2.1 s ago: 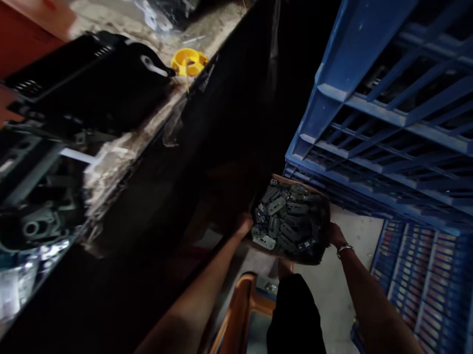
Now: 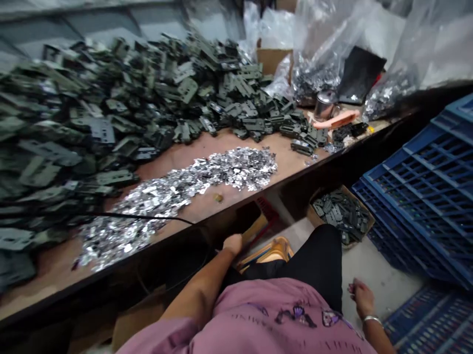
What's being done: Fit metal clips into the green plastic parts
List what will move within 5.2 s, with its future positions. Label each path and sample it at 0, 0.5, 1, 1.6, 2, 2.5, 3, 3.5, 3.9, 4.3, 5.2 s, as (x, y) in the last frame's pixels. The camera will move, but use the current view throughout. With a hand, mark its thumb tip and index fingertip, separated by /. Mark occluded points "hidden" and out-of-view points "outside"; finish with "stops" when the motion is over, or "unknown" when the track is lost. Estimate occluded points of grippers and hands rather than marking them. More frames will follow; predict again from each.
red-sided cardboard box: (251, 224) (242, 230) (195, 255) (195, 255) hidden hidden hidden hidden hidden hidden hidden
green plastic part: (302, 148) (302, 148) (302, 148) (302, 148) (302, 148) (302, 148) (302, 148) (302, 148) (302, 148) (297, 143) (198, 226)
left hand: (247, 243)/(245, 239) (250, 243)/(248, 238) (163, 278)/(165, 260) (186, 210)/(190, 204) (187, 209)/(192, 203) (187, 209)/(193, 205) (188, 209)/(194, 205) (185, 212)/(192, 208) (181, 212)/(187, 208) (184, 210)/(188, 207) (181, 230)/(196, 211)
right hand: (353, 277)/(354, 279) (296, 212)/(299, 204) (263, 166)/(270, 155) (263, 164)/(273, 152) (262, 165)/(273, 154) (263, 166)/(272, 155) (264, 166)/(273, 155) (262, 167)/(271, 157) (264, 168)/(269, 158) (301, 147)/(302, 139) (193, 221)/(193, 224)

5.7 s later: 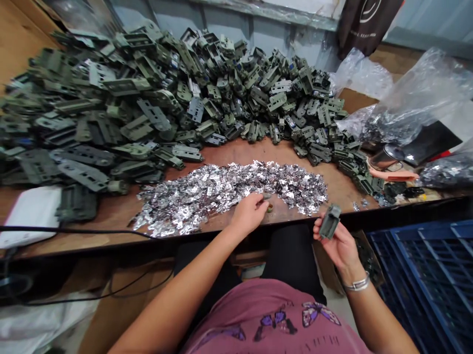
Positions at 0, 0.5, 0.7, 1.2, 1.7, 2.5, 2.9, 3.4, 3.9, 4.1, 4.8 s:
yellow rubber finger cot: (270, 207) (266, 208) (262, 215) (246, 230) (253, 232) (232, 243) hidden hidden hidden hidden hidden
green plastic part: (330, 222) (314, 241) (301, 243) (271, 228) (270, 239) (265, 240) (256, 235) (246, 241) (236, 258) (224, 249) (226, 238)
left hand: (265, 205)/(263, 211) (267, 209)/(269, 208) (265, 215)/(266, 209) (247, 228)/(246, 221) (255, 240)/(252, 229) (242, 236)/(238, 233) (233, 235)/(236, 234) (241, 249)/(250, 230) (244, 280)/(253, 238) (237, 261)/(240, 242) (238, 244)/(230, 237)
right hand: (331, 223)/(324, 215) (319, 244)/(308, 231) (314, 243)/(294, 227) (251, 239)/(261, 222) (256, 242)/(263, 228) (264, 233)/(264, 221) (259, 226)/(254, 223) (249, 227)/(241, 231) (234, 251)/(235, 261) (257, 220)/(256, 222) (264, 210)/(263, 213)

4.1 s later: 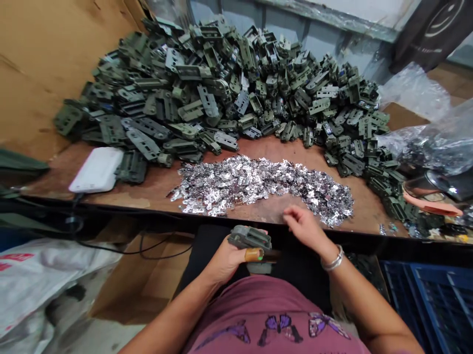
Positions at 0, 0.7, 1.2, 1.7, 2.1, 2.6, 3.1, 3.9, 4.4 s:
green plastic part: (250, 239) (251, 229) (258, 239) (251, 244) (251, 244) (248, 247) (247, 240) (241, 242) (247, 242)
small metal clip: hidden (282, 209) (271, 227) (265, 238) hidden hidden hidden hidden hidden
left hand: (263, 254)/(265, 236) (263, 237)/(255, 229) (268, 247)/(266, 228) (266, 257)/(263, 238) (261, 254)/(259, 238) (261, 253)/(257, 235) (257, 252)/(259, 236) (249, 226)/(249, 226) (258, 231)/(257, 225)
right hand: (282, 218)/(280, 220) (287, 210)/(285, 213) (276, 233)/(272, 238) (273, 246)/(264, 247) (273, 239)/(271, 235) (261, 238)/(256, 236) (256, 238)/(250, 232) (276, 207)/(275, 208) (278, 213)/(277, 216)

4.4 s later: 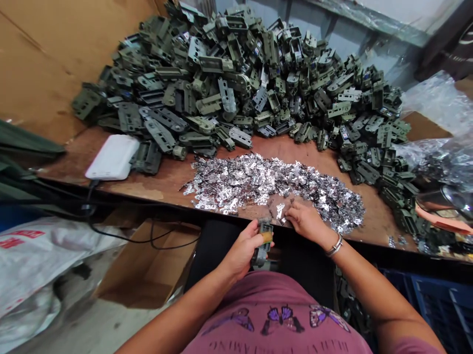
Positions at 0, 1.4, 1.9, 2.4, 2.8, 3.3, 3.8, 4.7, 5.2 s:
green plastic part: (262, 244) (266, 242) (254, 241) (241, 252) (240, 242) hidden hidden hidden hidden
green plastic part: hidden hidden hidden hidden hidden hidden hidden (259, 230) (276, 234)
small metal clip: (280, 210) (280, 210) (280, 210) (280, 210) (280, 210) (277, 211) (263, 179) hidden hidden
left hand: (274, 234)/(271, 227) (268, 254)/(266, 246) (261, 242)/(255, 254) (240, 231)/(247, 229) (257, 243)/(254, 246) (264, 238)/(263, 240) (265, 248)/(267, 240) (267, 242)/(269, 224) (288, 243)/(281, 235)
right hand: (291, 216)/(289, 218) (275, 243)/(265, 244) (285, 246)/(280, 241) (284, 251)/(280, 249) (287, 245)/(283, 243) (279, 215)/(282, 218) (264, 179)/(262, 176) (276, 228)/(279, 240) (306, 200)/(306, 203)

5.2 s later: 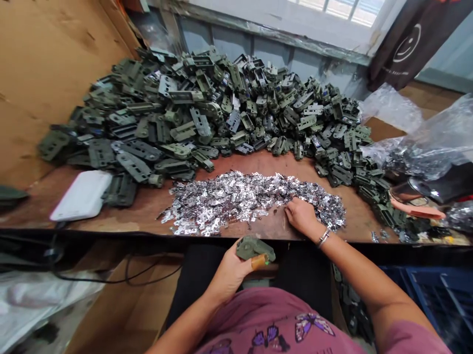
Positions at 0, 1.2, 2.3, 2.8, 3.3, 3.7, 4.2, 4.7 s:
green plastic part: (256, 249) (252, 250) (242, 260) (244, 259) (244, 251) (242, 253) (237, 260) (222, 262)
small metal clip: hidden hidden (262, 215) (268, 221) (249, 245) (248, 243) hidden hidden
left hand: (267, 256)/(262, 249) (263, 258)/(257, 245) (249, 252)/(251, 244) (253, 251)/(252, 243) (254, 258)/(251, 249) (248, 261)/(244, 257) (249, 262)/(242, 265) (243, 262)/(230, 251)
right hand: (288, 210)/(289, 213) (273, 246)/(266, 249) (266, 215)/(268, 216) (272, 225)/(276, 230) (255, 247)/(249, 250) (253, 251)/(243, 254) (260, 255)/(253, 244) (267, 261)/(263, 259)

